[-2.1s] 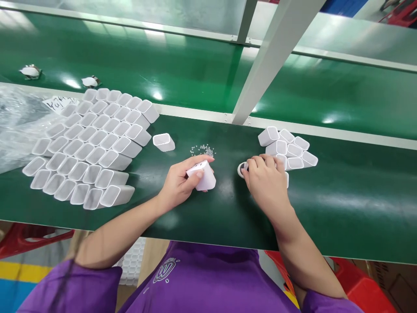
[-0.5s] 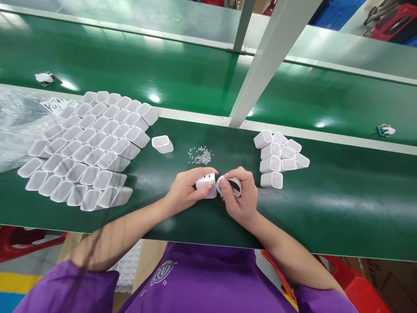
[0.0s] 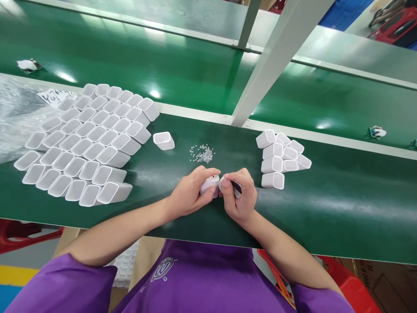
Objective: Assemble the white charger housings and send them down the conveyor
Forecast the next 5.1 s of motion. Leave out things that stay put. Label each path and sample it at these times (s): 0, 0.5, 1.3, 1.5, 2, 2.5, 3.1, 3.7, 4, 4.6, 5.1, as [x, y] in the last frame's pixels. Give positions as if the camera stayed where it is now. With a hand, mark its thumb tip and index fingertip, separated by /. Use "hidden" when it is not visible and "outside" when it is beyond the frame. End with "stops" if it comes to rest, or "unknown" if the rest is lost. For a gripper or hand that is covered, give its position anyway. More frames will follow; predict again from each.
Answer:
white charger housing: [210, 184] [206, 183] [209, 188] [198, 185] [196, 104] [186, 92] [167, 86] stops
white charger housing: [164, 140] [164, 140] [164, 140] [164, 140] [164, 140] [163, 138] [190, 150] [204, 167] [212, 176] [214, 177] [212, 174]
round white tool with dark center: [229, 186] [231, 187] [236, 165] [245, 172] stops
left hand: [212, 185]/[220, 174] [214, 186]/[220, 178] [213, 172]/[209, 167] [207, 161]/[204, 161] [191, 147]/[185, 126] [170, 147]/[174, 129] [193, 143]/[195, 141] [210, 171]/[205, 157] [220, 182]/[211, 166] [217, 183]/[220, 158] [217, 183]/[217, 157]
right hand: [225, 181]/[224, 179] [225, 178]/[221, 178] [234, 163]/[231, 161] [228, 164]/[226, 158] [214, 100]/[205, 100] [209, 104]/[203, 103] [214, 153]/[212, 156] [227, 167]/[227, 168] [228, 174]/[224, 176] [231, 176]/[223, 175] [228, 178]/[219, 173]

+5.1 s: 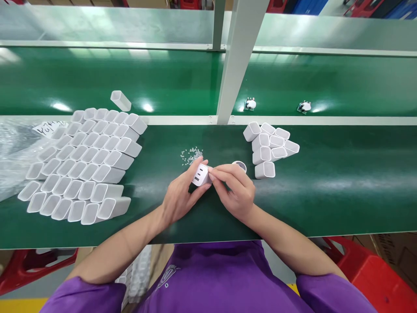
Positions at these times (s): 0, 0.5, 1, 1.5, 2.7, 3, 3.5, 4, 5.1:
white charger housing: [201, 175] [200, 178] [196, 184] [195, 183] [135, 177] [159, 96] [129, 102] stops
white charger housing: [265, 170] [265, 170] [265, 170] [265, 170] [265, 170] [265, 170] [265, 170] hidden [264, 159]
left hand: [207, 181]/[204, 157] [198, 174]/[207, 163] [201, 175]/[204, 173] [201, 179]/[204, 176] [168, 146]/[189, 147] [157, 139]/[169, 134] [159, 140]/[174, 139] [162, 142]/[178, 143] [266, 180]/[276, 169]
right hand: [215, 175]/[204, 171] [209, 174]/[202, 172] [202, 181]/[201, 176] [202, 183]/[201, 181] [179, 173]/[175, 151] [188, 105]/[188, 90] [193, 119]/[190, 121] [203, 150]/[203, 152] [287, 142]/[284, 142]

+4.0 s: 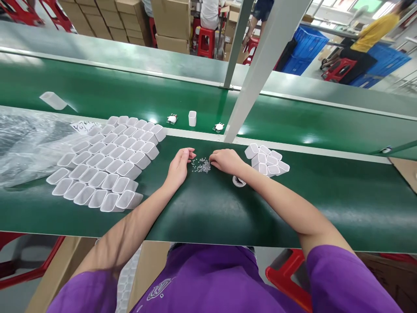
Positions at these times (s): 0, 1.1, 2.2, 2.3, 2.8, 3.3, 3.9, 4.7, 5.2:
white charger housing: hidden [263, 174] [222, 175] [222, 174] [225, 179] [226, 174] [229, 178] [224, 179] [231, 179]
left hand: [186, 148]/[194, 151] [264, 190]/[272, 181] [227, 180]/[225, 169] [227, 180]/[225, 170] [231, 189]/[224, 175] [225, 177]/[224, 165] [232, 188]/[221, 177] [226, 188]/[214, 179] [226, 181]/[228, 176]
right hand: [213, 160]/[211, 163] [281, 158]/[279, 159] [240, 172]/[236, 173] [240, 172]/[235, 172] [236, 173]/[232, 174] [238, 177]/[235, 177] [240, 179]/[236, 178] [234, 184]/[228, 177] [233, 181]/[227, 177]

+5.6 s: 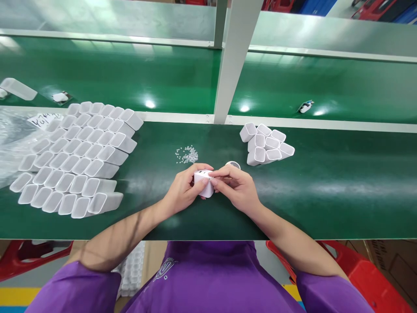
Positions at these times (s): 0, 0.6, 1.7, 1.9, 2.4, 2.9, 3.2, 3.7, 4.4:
white charger housing: [204, 183] [201, 182] [128, 160] [134, 94] [121, 99] stops
white charger housing: [256, 156] [256, 156] [256, 156] [255, 156] [253, 158] [250, 160] [212, 169] [156, 140] [168, 143]
left hand: [209, 177]/[212, 171] [207, 179]/[208, 174] [167, 135]/[188, 141] [151, 128]/[175, 130] [148, 126]/[167, 133] [173, 137]/[183, 142] [210, 183]/[206, 151] [169, 142]/[159, 132] [180, 144]/[167, 137]
right hand: [212, 181]/[208, 176] [209, 183]/[206, 182] [177, 157]/[170, 138] [177, 107]/[178, 92] [191, 113]/[185, 104] [251, 162]/[255, 165] [223, 168]/[225, 166] [201, 159]/[199, 160] [196, 158]/[198, 161]

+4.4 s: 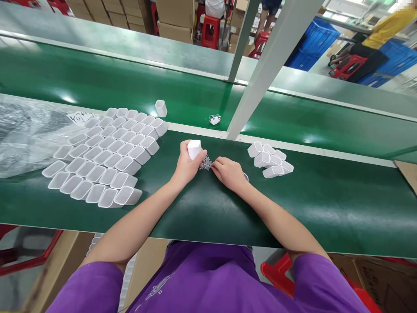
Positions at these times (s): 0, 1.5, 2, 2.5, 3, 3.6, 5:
white charger housing: [194, 150] [212, 166] [224, 171] [223, 173] [220, 173] [220, 167] [218, 166]
left hand: [206, 151]/[194, 144] [219, 171]/[214, 157] [230, 175]/[216, 166] [231, 182]/[213, 172] [229, 180]/[214, 171] [227, 175]/[213, 167] [224, 170]/[218, 160]
right hand: [213, 165]/[213, 169] [233, 167]/[228, 167] [239, 168]/[232, 167] [236, 173]/[230, 170] [233, 174]/[229, 169] [234, 168]/[229, 163] [236, 222]/[231, 215]

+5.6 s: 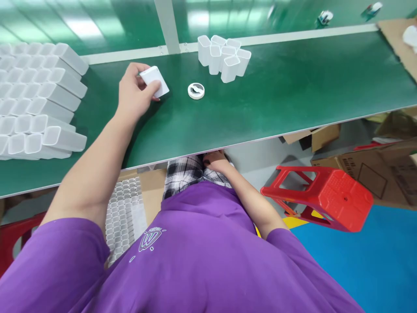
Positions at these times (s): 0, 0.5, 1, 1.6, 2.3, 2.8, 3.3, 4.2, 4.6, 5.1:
white charger housing: [154, 82] [155, 83] [151, 82] [152, 85] [148, 78] [150, 81] [154, 86] [150, 86] [149, 88] [145, 88]
left hand: [166, 78]/[150, 73] [160, 84]/[149, 73] [155, 79]/[154, 70] [150, 72]/[164, 75] [148, 70]/[160, 67] [153, 76]/[161, 66] [154, 78]/[164, 71] [163, 86]/[153, 79] [164, 88]/[149, 79] [160, 88]/[141, 77]
right hand: [205, 163]/[203, 162] [197, 166]/[199, 169] [165, 67]/[163, 69] [165, 69]/[150, 61] [163, 65]/[157, 60] [164, 63]/[160, 63] [164, 63]/[157, 61] [154, 66]/[143, 61] [153, 66]/[140, 62] [151, 77]/[129, 58]

